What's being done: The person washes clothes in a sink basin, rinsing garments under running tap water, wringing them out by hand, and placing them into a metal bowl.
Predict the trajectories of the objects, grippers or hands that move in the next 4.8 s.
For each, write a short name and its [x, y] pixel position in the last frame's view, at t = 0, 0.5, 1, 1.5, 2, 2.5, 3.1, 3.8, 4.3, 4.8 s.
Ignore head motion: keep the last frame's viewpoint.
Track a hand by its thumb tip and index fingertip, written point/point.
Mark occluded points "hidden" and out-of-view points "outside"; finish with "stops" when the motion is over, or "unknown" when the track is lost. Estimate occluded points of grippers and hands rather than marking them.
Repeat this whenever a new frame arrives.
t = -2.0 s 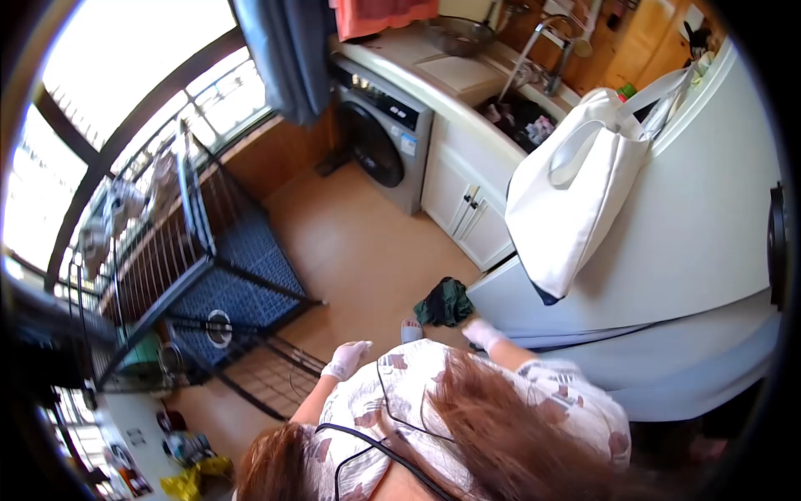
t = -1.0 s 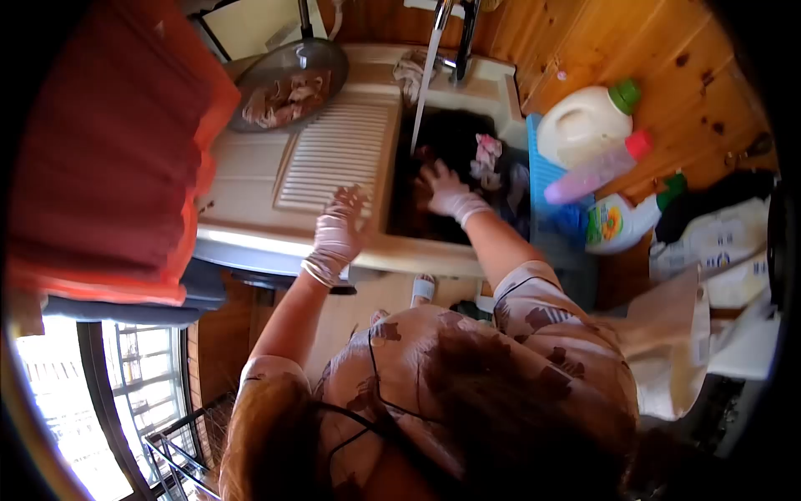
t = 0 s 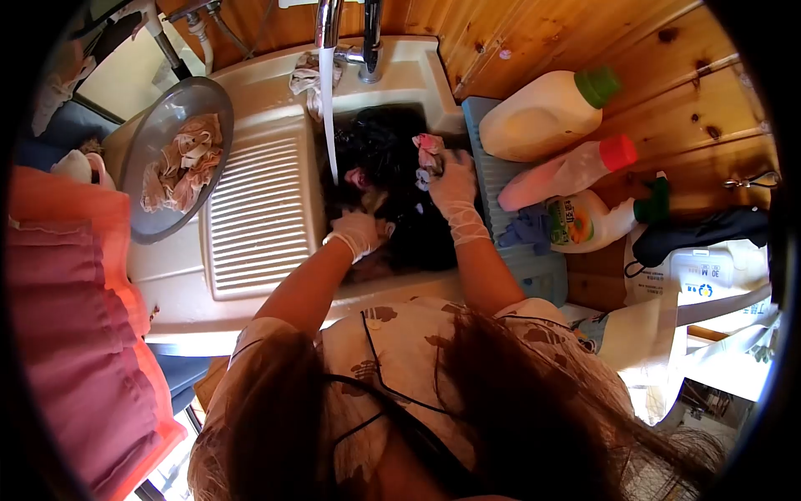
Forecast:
white briefs with navy striped trim: [427, 179] [413, 167] [358, 140] [347, 172] [392, 177] [391, 172] [369, 137] [381, 176] [377, 229] [371, 154]
small pink and white cloth: [428, 149] [406, 137] [400, 162] [402, 155] stops
left hand: [387, 231]/[375, 218] [387, 221]/[367, 220] [318, 138]/[325, 147] [330, 132]/[338, 129] [348, 171]/[325, 120] [340, 153]/[347, 132] [242, 91]/[250, 77] [341, 159]/[349, 145] [382, 238]/[369, 214] [331, 154]/[340, 134]
right hand: [428, 179]/[438, 153] [419, 153]/[426, 143] [393, 107]/[391, 105] [360, 169]/[362, 150] [393, 137]/[386, 131] [451, 155]/[443, 126] [480, 96]/[467, 72] [419, 153]/[402, 137] [376, 186]/[378, 174] [416, 136]/[385, 99]

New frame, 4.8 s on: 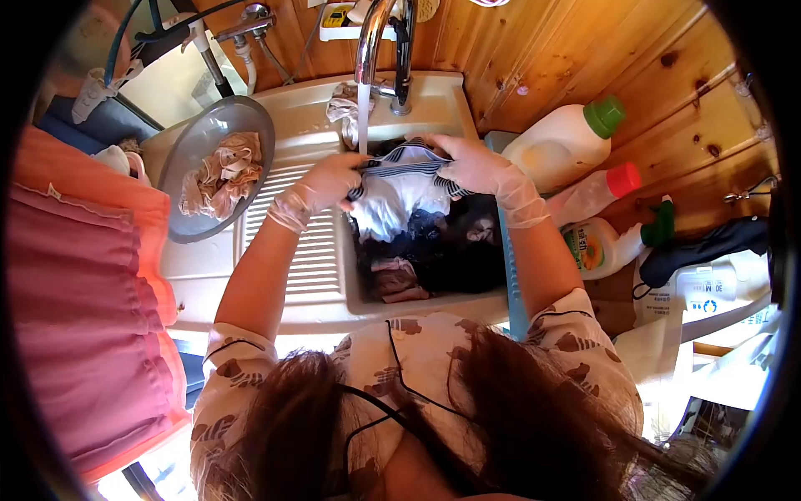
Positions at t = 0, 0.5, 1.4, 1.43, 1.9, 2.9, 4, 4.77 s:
white briefs with navy striped trim: [399, 189] [394, 232] [356, 156] [353, 155] [373, 176] [383, 158] [373, 158] [353, 154]
left hand: [365, 186]/[373, 170] [392, 212]/[384, 210] [330, 128]/[361, 123] [330, 128]/[359, 122] [353, 157]/[364, 163] [335, 164]/[373, 162] [368, 185]/[366, 195] [370, 185]/[380, 168]
right hand: [437, 175]/[413, 141] [397, 223]/[397, 216] [340, 166]/[345, 141] [336, 164]/[344, 142] [365, 139]/[373, 135] [385, 149]/[376, 138] [352, 151]/[347, 133] [347, 110]/[343, 107]

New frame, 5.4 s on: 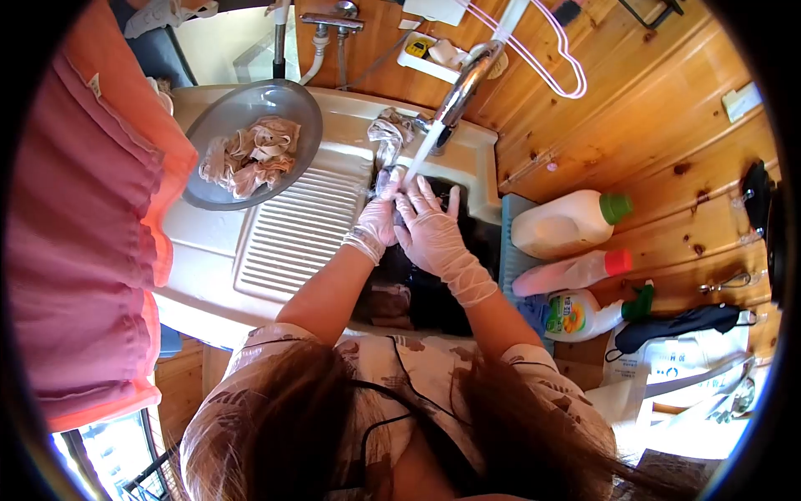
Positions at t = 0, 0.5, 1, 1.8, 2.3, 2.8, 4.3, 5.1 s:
white briefs with navy striped trim: [396, 188] [435, 231] [438, 232] [275, 169] [230, 166] stops
left hand: [388, 174]/[414, 177] [437, 224]/[458, 223] [464, 254]/[457, 255] [291, 192]/[281, 165] [252, 183]/[239, 159] [254, 191]/[242, 163] [248, 187]/[240, 168] [247, 190]/[240, 169]
right hand: [401, 224]/[402, 200] [490, 206]/[455, 181] [440, 211]/[448, 208] [421, 175]/[424, 182] unknown

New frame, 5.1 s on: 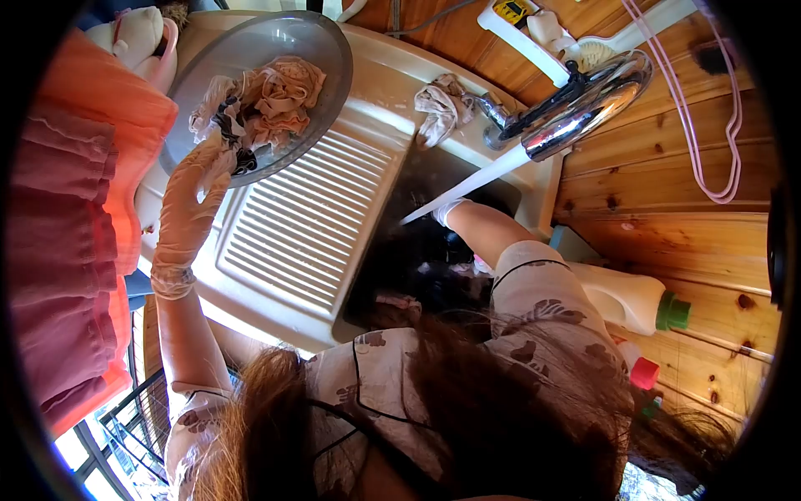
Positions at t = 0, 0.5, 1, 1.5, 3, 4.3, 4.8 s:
pale pink underwear: hidden hidden [404, 312] [420, 289] [410, 232] [478, 212] [443, 192]
left hand: [225, 176]/[220, 146] [270, 197]/[261, 165] [394, 333]/[392, 302] [445, 282]/[442, 268] [411, 169]/[438, 177] [404, 180]/[432, 199] [457, 206]/[460, 204]

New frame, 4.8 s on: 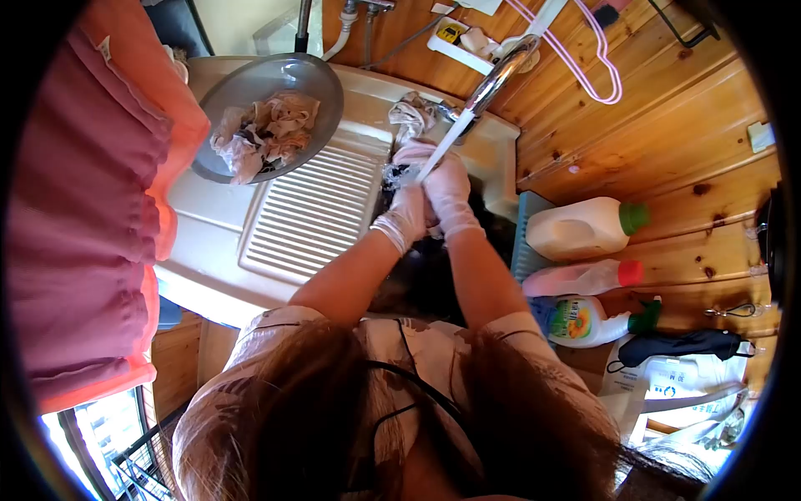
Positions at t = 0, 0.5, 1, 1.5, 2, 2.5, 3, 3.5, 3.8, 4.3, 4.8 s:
pale pink underwear: [423, 173] [430, 191] [422, 204] [422, 199] [482, 225] [468, 221] [281, 81] [262, 118] stops
mauve bra: [392, 296] [392, 296] [392, 296] [392, 296] [392, 296] [392, 296] [392, 296] [388, 269] [430, 209] [421, 204] [409, 202]
left hand: [436, 184]/[437, 185] [423, 176]/[430, 181] [414, 165]/[427, 170] [422, 176]/[423, 185] [490, 217]/[477, 227] [471, 209]/[459, 215] [291, 80]/[307, 85] [361, 196]/[362, 178] [383, 177]/[414, 187] [416, 185]/[420, 185] [400, 175]/[409, 182]
right hand: [413, 164]/[411, 162] [427, 164]/[422, 157] [421, 167]/[425, 168] [440, 175]/[433, 178] [498, 217]/[483, 215] [481, 211]/[461, 208] [398, 252]/[395, 232] [398, 260]/[396, 253] [446, 199]/[437, 184] [431, 170]/[423, 167] [411, 169]/[410, 177]

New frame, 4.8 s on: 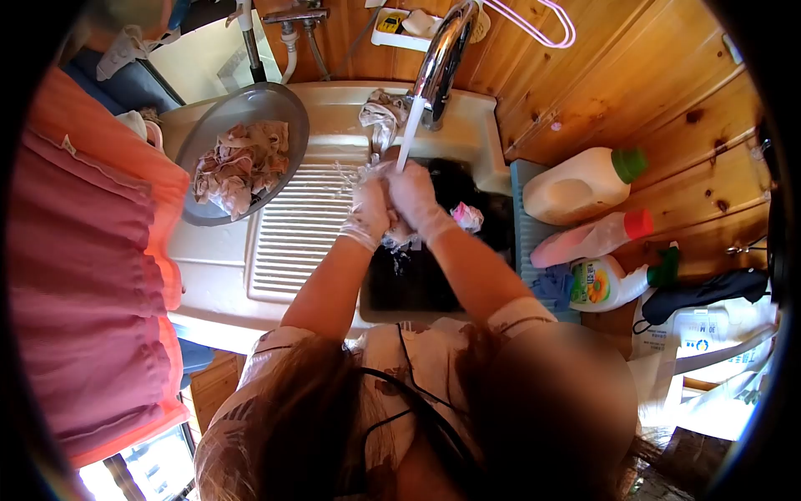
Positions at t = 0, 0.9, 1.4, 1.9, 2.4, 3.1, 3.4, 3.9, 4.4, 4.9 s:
mauve bra: [394, 200] [414, 197] [396, 177] [385, 182] [402, 174] [398, 197] [391, 199] [411, 213] [409, 243] [370, 173]
left hand: [382, 174]/[393, 179] [376, 141]/[394, 142] [364, 159]/[393, 149] [411, 184]/[402, 173] [370, 171]/[398, 170] [376, 155]/[395, 152] [367, 155]/[393, 148] [390, 167]/[410, 161] [390, 184]/[403, 180] [307, 153]/[327, 135]
right hand: [385, 168]/[389, 176] [402, 179]/[406, 158] [404, 183]/[406, 166] [376, 191]/[383, 170] [416, 129]/[415, 124] [399, 193]/[414, 149] [384, 200]/[392, 153] [400, 192]/[415, 178] [392, 206]/[398, 197] [436, 175]/[384, 169]

